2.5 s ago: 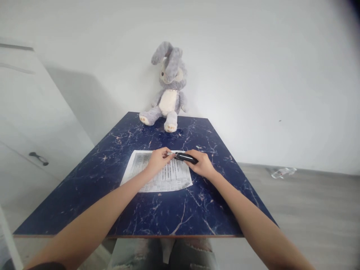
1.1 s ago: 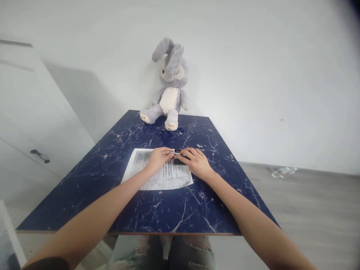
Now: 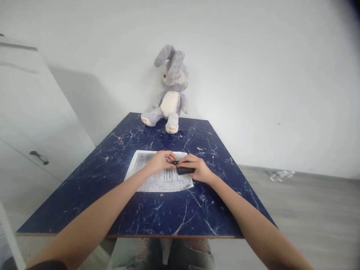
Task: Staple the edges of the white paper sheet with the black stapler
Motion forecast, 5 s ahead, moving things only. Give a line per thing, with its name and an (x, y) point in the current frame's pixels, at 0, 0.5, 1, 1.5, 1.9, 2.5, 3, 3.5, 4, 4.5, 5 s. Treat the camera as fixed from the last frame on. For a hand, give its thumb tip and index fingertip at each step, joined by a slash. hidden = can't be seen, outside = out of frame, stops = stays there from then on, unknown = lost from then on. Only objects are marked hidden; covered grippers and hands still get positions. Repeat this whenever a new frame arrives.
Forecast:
black stapler: (184, 168) (178, 169) (124, 167) (124, 167) (124, 167) (124, 167) (124, 167) (188, 160) (194, 139) (199, 141) (195, 147)
white printed paper sheet: (160, 173) (160, 173) (160, 173) (160, 173) (160, 173) (160, 173) (160, 173) (160, 173) (171, 163) (167, 171) (167, 171)
left hand: (177, 168)/(175, 160) (144, 133)/(145, 142) (124, 133)/(120, 142) (74, 137)/(84, 147) (57, 145)/(76, 151) (66, 140)/(80, 149) (124, 131)/(123, 145) (168, 162)/(178, 162) (178, 173)/(178, 163) (188, 159)/(192, 160) (192, 169)/(194, 163)
right hand: (184, 169)/(177, 168) (182, 172)/(180, 166) (204, 156)/(200, 150) (168, 154)/(166, 146) (145, 155)/(142, 148) (156, 161)/(147, 157) (178, 164)/(169, 158) (185, 177)/(183, 166) (209, 149)/(202, 149) (219, 147)/(201, 147) (206, 153)/(195, 149)

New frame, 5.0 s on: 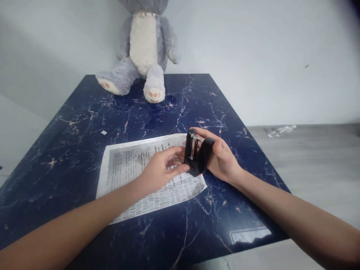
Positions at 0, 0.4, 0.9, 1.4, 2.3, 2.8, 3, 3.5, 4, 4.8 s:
black stapler: (197, 153) (185, 161) (169, 146) (162, 148) (148, 154) hidden hidden hidden hidden hidden
left hand: (190, 166)/(192, 154) (185, 160)/(186, 153) (172, 146)/(176, 145) (155, 136)/(165, 134) (152, 136)/(159, 131) (165, 155)/(170, 138) (169, 157)/(174, 146) (177, 168)/(186, 151) (186, 184)/(191, 164) (189, 187)/(201, 171)
right hand: (216, 142)/(192, 130) (204, 167)/(185, 136) (198, 145)/(181, 149) (197, 141)/(188, 153) (196, 143)/(188, 154) (207, 150)/(189, 156) (194, 171)/(190, 156) (205, 153)/(203, 152) (203, 174)/(197, 166) (201, 157)/(189, 142)

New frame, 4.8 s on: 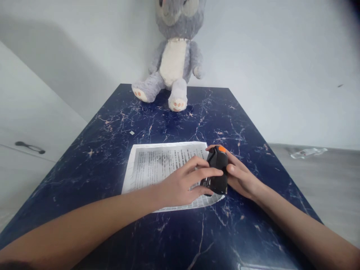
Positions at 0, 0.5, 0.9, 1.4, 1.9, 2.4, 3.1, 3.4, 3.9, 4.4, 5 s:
black stapler: (217, 171) (235, 154) (232, 153) (231, 155) (228, 160) (231, 165) (228, 154) (228, 157) (223, 161) (221, 159) (220, 159)
white printed paper sheet: (170, 175) (170, 175) (170, 175) (170, 175) (170, 175) (168, 176) (162, 172) stops
left hand: (210, 190)/(225, 176) (209, 183)/(208, 182) (207, 185)/(208, 176) (209, 188)/(215, 174) (206, 188)/(213, 182) (200, 189)/(215, 182) (203, 189)/(213, 184) (207, 195)/(217, 194) (211, 198)/(217, 197) (209, 196)/(217, 194) (208, 197)/(217, 194)
right hand: (225, 163)/(211, 149) (242, 142)/(230, 137) (233, 142)/(232, 135) (227, 143)/(228, 140) (226, 146)/(223, 143) (241, 177)/(224, 164) (231, 158)/(224, 149) (227, 161)/(219, 153) (218, 163)/(211, 155) stops

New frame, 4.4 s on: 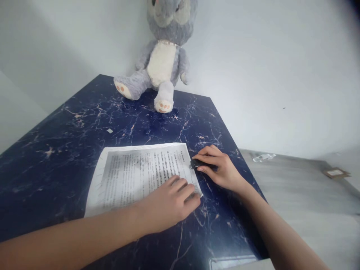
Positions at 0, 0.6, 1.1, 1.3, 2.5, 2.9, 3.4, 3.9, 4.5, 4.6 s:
black stapler: (201, 164) (201, 163) (196, 166) (193, 166) (202, 152) (203, 151) (203, 152) (207, 146) (173, 164) (173, 165)
white printed paper sheet: (145, 179) (145, 178) (146, 179) (145, 180) (153, 184) stops
left hand: (189, 200)/(196, 197) (188, 201)/(197, 197) (187, 202)/(195, 198) (188, 202)/(195, 198) (100, 137)/(109, 130) (102, 127)/(105, 122) (115, 131)/(111, 132) (112, 133)/(110, 130) (152, 148)/(159, 151) (151, 147)/(158, 150)
right hand: (198, 167)/(192, 161) (197, 167)/(192, 161) (198, 166)/(190, 164) (197, 167)/(190, 164) (204, 160)/(201, 149) (209, 165)/(206, 151) (212, 164)/(208, 152) (211, 157)/(208, 148) (175, 176)/(173, 166) (175, 178)/(172, 164)

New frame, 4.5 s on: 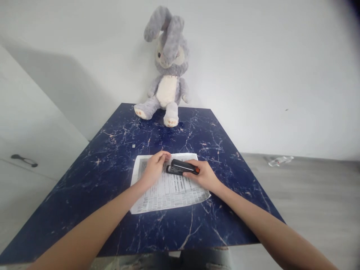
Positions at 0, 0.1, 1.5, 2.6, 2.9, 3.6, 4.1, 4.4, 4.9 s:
black stapler: (183, 167) (182, 168) (190, 158) (181, 172) (186, 171) (186, 171) (186, 171) (181, 171) (181, 171)
small strip of staples: (133, 146) (133, 146) (133, 146) hidden hidden (141, 142) (153, 143) (159, 156) (164, 160)
left hand: (166, 154)/(171, 156) (165, 153)/(170, 155) (165, 152)/(167, 151) (168, 162)/(166, 154) (130, 146)/(132, 143) (137, 139)/(137, 141) (151, 147)/(154, 143) (162, 163)/(160, 156) (165, 163)/(166, 159)
right hand: (184, 174)/(182, 167) (184, 175)/(181, 165) (197, 163)/(190, 155) (177, 160)/(174, 162) (205, 139)/(204, 140) (205, 141)/(202, 140) (192, 150)/(190, 152) (178, 185)/(173, 165) (179, 176)/(178, 170)

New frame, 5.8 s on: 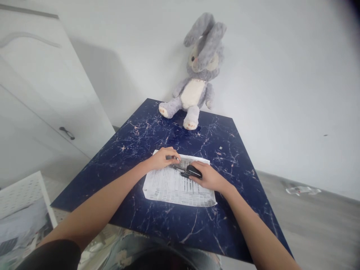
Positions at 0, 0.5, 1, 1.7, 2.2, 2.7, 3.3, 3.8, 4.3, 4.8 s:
black stapler: (192, 172) (192, 171) (192, 172) (192, 172) (191, 171) (192, 172) (184, 174) (218, 153) (223, 154) (224, 155)
left hand: (180, 161)/(181, 162) (178, 169)/(181, 168) (178, 170)/(181, 169) (180, 170)/(181, 171) (178, 172)/(178, 172) (177, 167)/(178, 167) (180, 166)/(179, 166) (180, 163)/(183, 157) stops
right hand: (190, 177)/(191, 173) (190, 177)/(192, 174) (190, 177)/(192, 174) (191, 177)/(192, 173) (190, 177)/(191, 173) (190, 175)/(194, 174) (184, 178)/(184, 175) (213, 154)/(219, 156) (221, 157)/(226, 158) (221, 156)/(226, 159)

